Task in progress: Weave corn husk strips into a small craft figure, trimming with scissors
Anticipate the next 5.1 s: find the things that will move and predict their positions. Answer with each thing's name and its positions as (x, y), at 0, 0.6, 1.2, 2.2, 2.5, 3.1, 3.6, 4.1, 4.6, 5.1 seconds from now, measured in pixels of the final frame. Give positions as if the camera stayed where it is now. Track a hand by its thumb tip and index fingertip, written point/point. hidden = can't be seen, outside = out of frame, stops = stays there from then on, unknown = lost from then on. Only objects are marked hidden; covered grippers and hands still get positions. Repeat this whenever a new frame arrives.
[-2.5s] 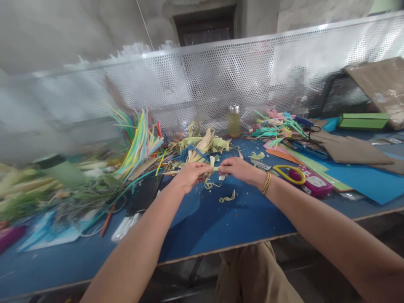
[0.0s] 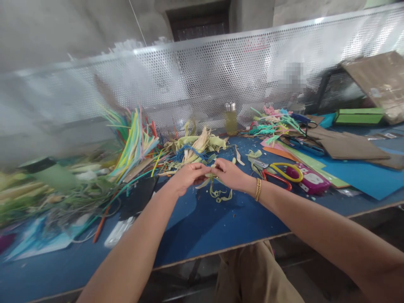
winged corn husk figure: (211, 178) (211, 176) (211, 175) (217, 190) stops
short green corn husk strip: hidden hidden hidden (209, 158) (211, 159) (213, 164) stops
left hand: (214, 170)/(208, 173) (216, 174)/(210, 173) (214, 167)/(206, 174) (205, 160)/(203, 160) (208, 162)/(206, 160) (212, 163)/(210, 166) (212, 164)/(210, 164) (214, 167)/(210, 166) stops
right hand: (213, 170)/(219, 172) (214, 167)/(219, 169) (214, 165)/(218, 167) (219, 179)/(216, 175) (216, 164)/(215, 157) (213, 168)/(214, 164) stops

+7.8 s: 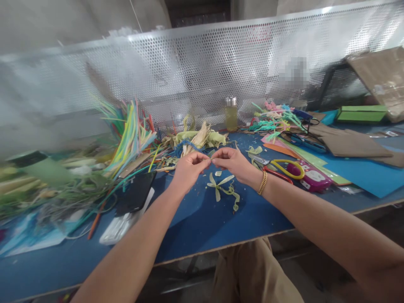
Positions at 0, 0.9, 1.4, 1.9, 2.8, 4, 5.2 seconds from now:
winged corn husk figure: (217, 186) (217, 186) (217, 186) (218, 175) (215, 166) (214, 163) (211, 161)
left hand: (213, 161)/(210, 162) (213, 161)/(211, 161) (207, 154)/(205, 157) (215, 171)/(216, 172) (215, 161)/(207, 162) (216, 166)/(215, 162) (213, 159)/(212, 162)
right hand: (212, 163)/(214, 161) (212, 162)/(215, 161) (216, 158)/(220, 154) (217, 159)/(221, 154) (217, 162)/(219, 158) stops

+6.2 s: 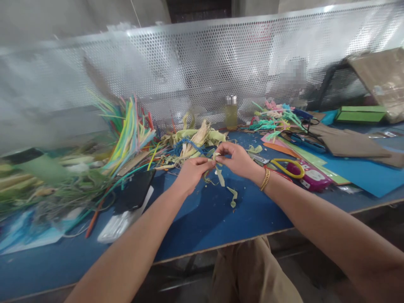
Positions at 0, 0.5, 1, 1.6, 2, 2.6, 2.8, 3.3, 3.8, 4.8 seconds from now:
winged corn husk figure: (215, 162) (216, 162) (216, 163) (216, 163) (215, 164) (218, 161) (218, 162) (209, 161) (210, 160) (207, 159)
thin white thread: hidden hidden hidden hidden hidden hidden hidden (257, 170) (257, 170) (223, 153)
left hand: (219, 163)/(214, 170) (219, 160)/(214, 163) (217, 157)/(213, 162) (220, 161)/(215, 162) (218, 161)/(214, 163) (220, 161)/(215, 163) (219, 162)/(215, 162) (212, 157)/(207, 160) (211, 156)/(207, 158) (208, 155)/(207, 156)
right hand: (217, 159)/(218, 158) (217, 158)/(220, 156) (218, 158)/(220, 156) (216, 158)/(220, 157) (214, 160)/(217, 149) (214, 157)/(221, 148) (215, 157)/(222, 148) (247, 124)/(253, 126) (270, 161)/(270, 164) (228, 155)/(226, 155)

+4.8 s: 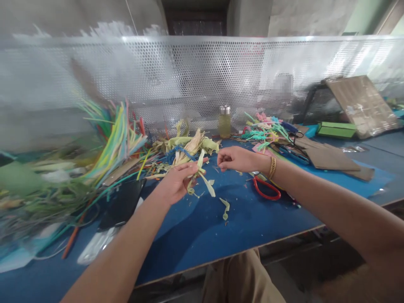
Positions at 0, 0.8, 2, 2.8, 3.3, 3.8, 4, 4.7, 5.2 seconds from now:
winged corn husk figure: (201, 173) (207, 179) (204, 176) (204, 178) (212, 187) (209, 174) (211, 176) (207, 189) (212, 178)
thin white thread: (217, 167) (212, 165) (213, 169) (210, 172) (207, 176) hidden hidden hidden hidden
left hand: (203, 169)/(201, 169) (208, 175)/(204, 177) (204, 171)/(199, 173) (204, 173)/(200, 173) (215, 187)/(212, 187) (209, 173)/(205, 169) (210, 176)/(207, 170) (211, 183)/(210, 185) (212, 179)/(207, 176)
right hand: (221, 168)/(220, 168) (215, 167)/(215, 165) (219, 170)/(220, 171) (217, 170)/(216, 172) (206, 171)/(208, 171) (211, 180)/(214, 181) (213, 179)/(213, 181) (209, 181)/(209, 185) (212, 176)/(214, 174)

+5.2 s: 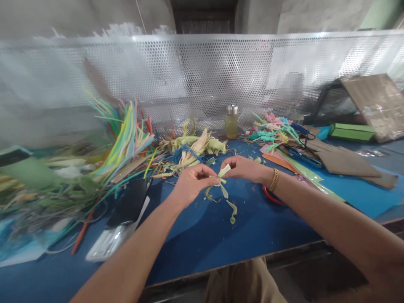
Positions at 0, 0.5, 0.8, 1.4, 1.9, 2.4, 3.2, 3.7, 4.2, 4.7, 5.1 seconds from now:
winged corn husk figure: (220, 179) (213, 171) (211, 174) (220, 177) (212, 174) (222, 184) (215, 175) (218, 177) (221, 183) stops
left hand: (221, 181)/(215, 177) (213, 169)/(209, 166) (213, 172)/(210, 171) (221, 180)/(215, 173) (213, 171)/(209, 170) (225, 185)/(216, 181) (217, 173)/(213, 170) (220, 177)/(215, 175) (218, 182)/(220, 181) (214, 181)/(213, 186) (220, 175)/(217, 183)

